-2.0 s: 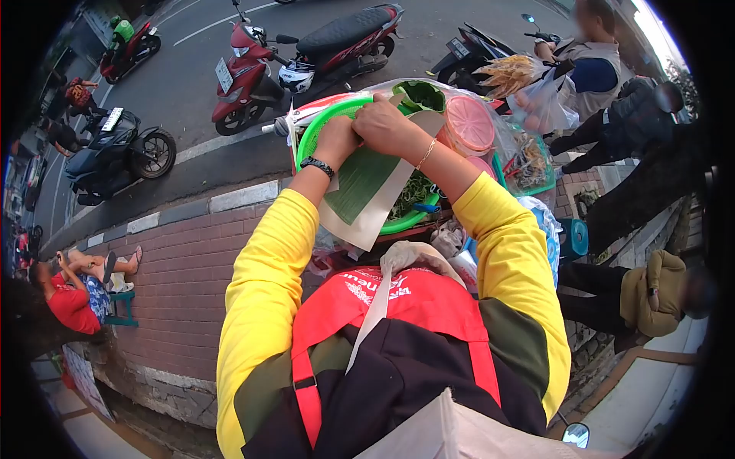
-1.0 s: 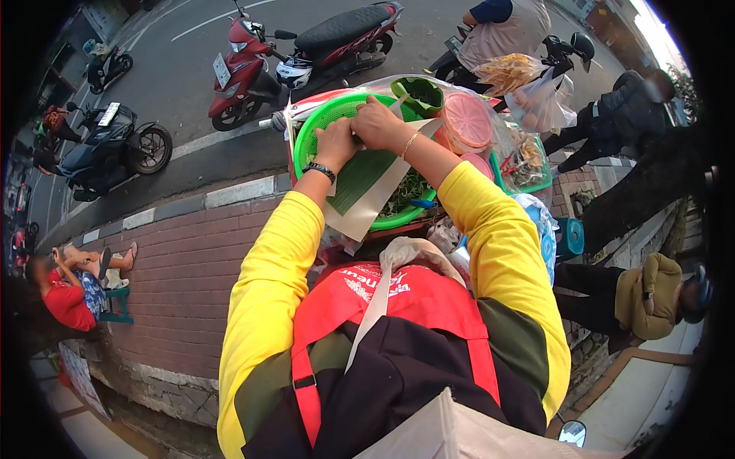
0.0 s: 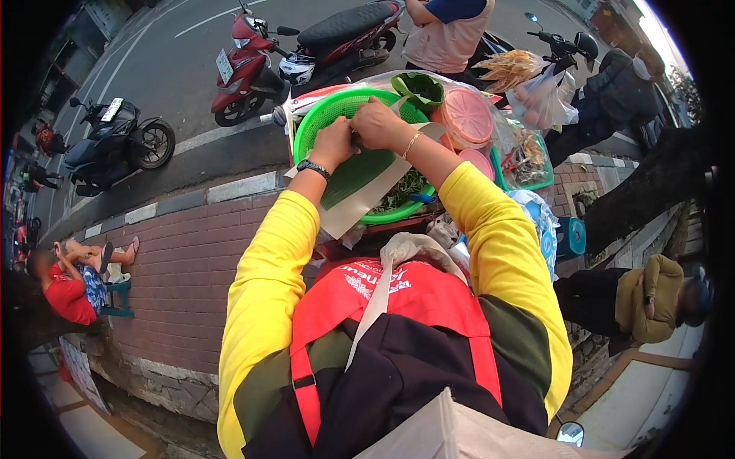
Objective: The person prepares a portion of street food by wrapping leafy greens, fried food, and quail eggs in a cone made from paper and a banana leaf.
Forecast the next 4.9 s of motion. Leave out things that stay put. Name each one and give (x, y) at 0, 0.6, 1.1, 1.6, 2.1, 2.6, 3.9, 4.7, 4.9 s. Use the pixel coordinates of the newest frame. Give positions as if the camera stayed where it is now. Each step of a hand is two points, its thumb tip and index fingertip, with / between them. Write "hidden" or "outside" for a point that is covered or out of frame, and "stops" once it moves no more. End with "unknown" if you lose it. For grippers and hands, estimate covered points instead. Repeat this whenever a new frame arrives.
paper cone lined with banana leaf: (361, 180) (354, 180) (196, 217) (161, 274) (351, 153) (371, 142) hidden hidden hidden
small pink and metal stapler: (356, 139) (391, 141) (384, 268) hidden hidden hidden hidden hidden hidden
blue-handled knife: (419, 197) (419, 197) (419, 197) (419, 197) (413, 211) (407, 224) hidden hidden hidden
left hand: (356, 136)/(354, 131) (346, 127)/(347, 120) (135, 208)/(140, 189) (142, 271)/(152, 266) (323, 134)/(322, 133) (328, 120)/(314, 108) (461, 290)/(459, 285) (464, 291)/(462, 286) (468, 295)/(465, 289)
right hand: (363, 139)/(364, 132) (385, 153)/(381, 127) (379, 273)/(380, 271) (383, 278)/(385, 271) (407, 205)/(411, 201) (411, 242)/(417, 243) (365, 353)/(363, 354) stops

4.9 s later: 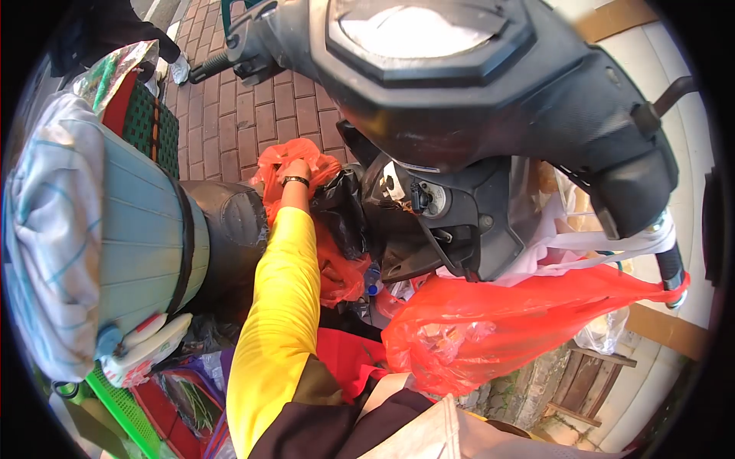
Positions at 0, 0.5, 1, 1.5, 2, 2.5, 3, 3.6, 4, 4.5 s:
blue-handled knife: hidden (354, 371) hidden hidden hidden hidden hidden outside hidden hidden
left hand: (297, 163)/(290, 166) (315, 293)/(309, 267) unknown
right hand: (367, 365)/(369, 363) (366, 401)/(357, 394) unknown

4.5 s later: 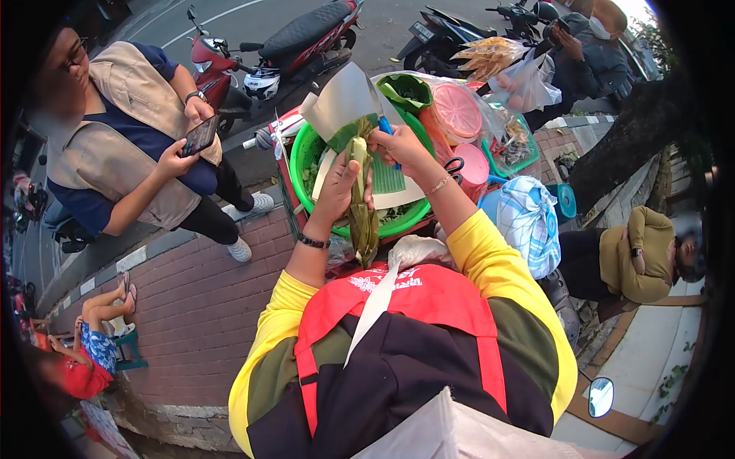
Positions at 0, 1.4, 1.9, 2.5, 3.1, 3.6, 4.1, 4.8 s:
blue-handled knife: (382, 120) (373, 151) (371, 156) (364, 159) (365, 164) (375, 149) (375, 161) (377, 151)
olive banana-leaf rice cake wrapper: (362, 201) (363, 166) (360, 175) (354, 175) (356, 182) (356, 184) (368, 181) (367, 176)
left hand: (351, 161)/(370, 158) (350, 140)/(364, 141) (352, 149)/(364, 152) (347, 154)/(359, 157) (349, 156)/(361, 163) (339, 154)/(354, 157) (353, 150)/(366, 156) (352, 144)/(365, 156)
right hand: (369, 138)/(372, 147) (378, 162)/(385, 160) (376, 164)/(383, 165) (368, 167)/(375, 166) (369, 171)/(377, 170) (385, 164)/(392, 166) (383, 174)/(389, 173) (387, 165)/(392, 168)

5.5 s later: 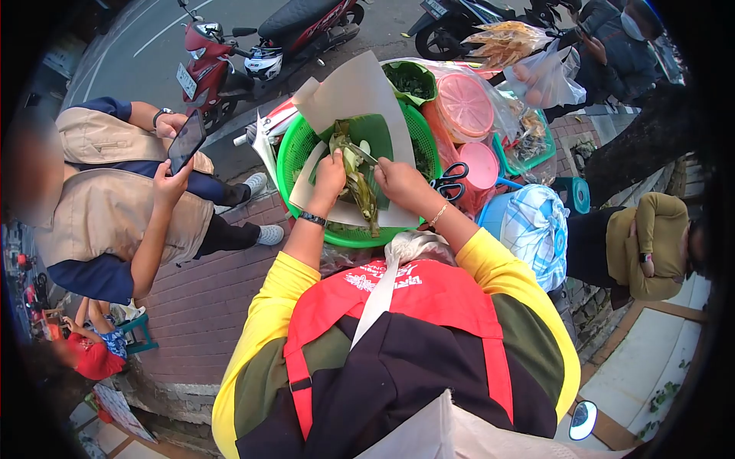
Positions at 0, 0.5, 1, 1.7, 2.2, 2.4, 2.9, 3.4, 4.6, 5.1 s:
blue-handled knife: (365, 155) (367, 159) (366, 160) (362, 158) (366, 166) (376, 161) (367, 159) (363, 164) (376, 149) (383, 137)
olive banana-leaf rice cake wrapper: (356, 178) (356, 172) (352, 166) (352, 160) (353, 163) (350, 159) (346, 154) (348, 155) (344, 149) (351, 129)
left hand: (338, 150)/(349, 158) (335, 145)/(347, 154) (339, 149)/(351, 152) (338, 148)/(349, 149) (352, 165)/(351, 153) (346, 163)/(347, 156) (339, 161)/(346, 156) (341, 160)/(347, 153) (340, 171)/(334, 159) (323, 156)/(318, 147)
right hand: (376, 172)/(383, 173) (376, 171)/(383, 174) (372, 175)/(380, 175) (373, 174)/(381, 171) (371, 174)/(379, 179) (384, 171)/(391, 179) (381, 174)/(389, 175) (376, 179)/(384, 177) (385, 163)/(393, 168) (397, 157)/(404, 159)

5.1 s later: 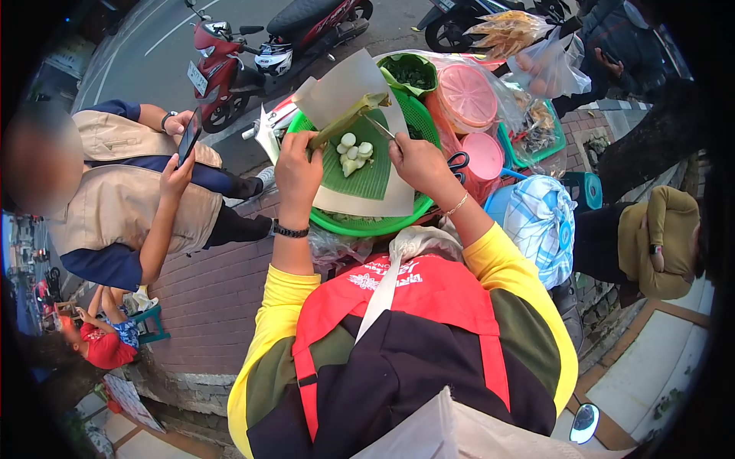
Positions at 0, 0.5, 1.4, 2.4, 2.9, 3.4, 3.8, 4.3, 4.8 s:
paper cone lined with banana leaf: (356, 149) (356, 149) (356, 149) (356, 149) (356, 149) (361, 146) (324, 205) (247, 313) (283, 292)
blue-handled knife: (380, 127) (517, 291) (419, 343) (431, 197) (427, 202) stops
olive banana-leaf rice cake wrapper: (347, 120) (427, 213) (422, 280) hidden hidden hidden hidden hidden hidden
white rice cake pieces: (354, 153) (354, 153) (354, 153) (354, 153) (354, 153) (359, 154) (312, 212) (254, 316) (283, 298)
clear plastic bag: hidden hidden hidden hidden hidden hidden hidden (343, 162) (334, 148)
left hand: (320, 147)/(315, 138) (418, 237)/(429, 211) (418, 283)/(420, 273) (299, 257)/(294, 258) (294, 223)/(291, 222) (317, 155)/(311, 159) (257, 220)/(280, 199) (223, 311)/(231, 281) (246, 298)/(268, 271)
right hand: (393, 147)/(401, 149) (518, 296)/(502, 304) (418, 347)/(411, 352) (445, 200)/(444, 198) (402, 147)/(415, 145) (395, 144)/(404, 138) (367, 196)/(362, 187) (355, 143)/(369, 144) (337, 166)/(332, 171)

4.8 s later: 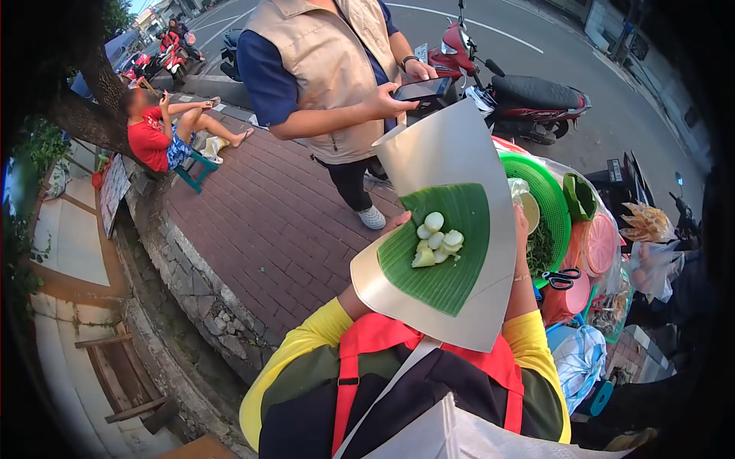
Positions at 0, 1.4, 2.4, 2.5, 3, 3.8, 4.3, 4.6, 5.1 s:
paper cone lined with banana leaf: (442, 235) (386, 218) (429, 203) (429, 205) (435, 201) (432, 205) (451, 200) (457, 200) (443, 201)
white rice cake pieces: (435, 240) (378, 228) (418, 211) (418, 210) (422, 207) (420, 210) (438, 209) (449, 215) (434, 211)
clear plastic bag: (518, 195) (556, 256) (549, 264) (557, 265) (543, 264) (571, 257) (588, 205) (495, 197) (546, 220)
handful of leafy greens: hidden hidden hidden hidden hidden (567, 230) (551, 174) (441, 202) (424, 212)
left hand: (409, 211)/(447, 212) (424, 84)/(435, 88) (398, 193)/(411, 203) (397, 192)/(408, 204) (401, 185)/(422, 191) (395, 187)/(422, 187) (416, 184)/(444, 186) (429, 184)/(454, 189) (403, 189)/(427, 188)
right hand: (509, 207)/(502, 207) (546, 250)/(545, 249) (539, 257)/(539, 256) (547, 255)/(547, 255) (528, 261)/(530, 258) (569, 244)/(571, 239) (566, 183)/(572, 171) (501, 195)/(501, 183) (537, 214)/(539, 204)

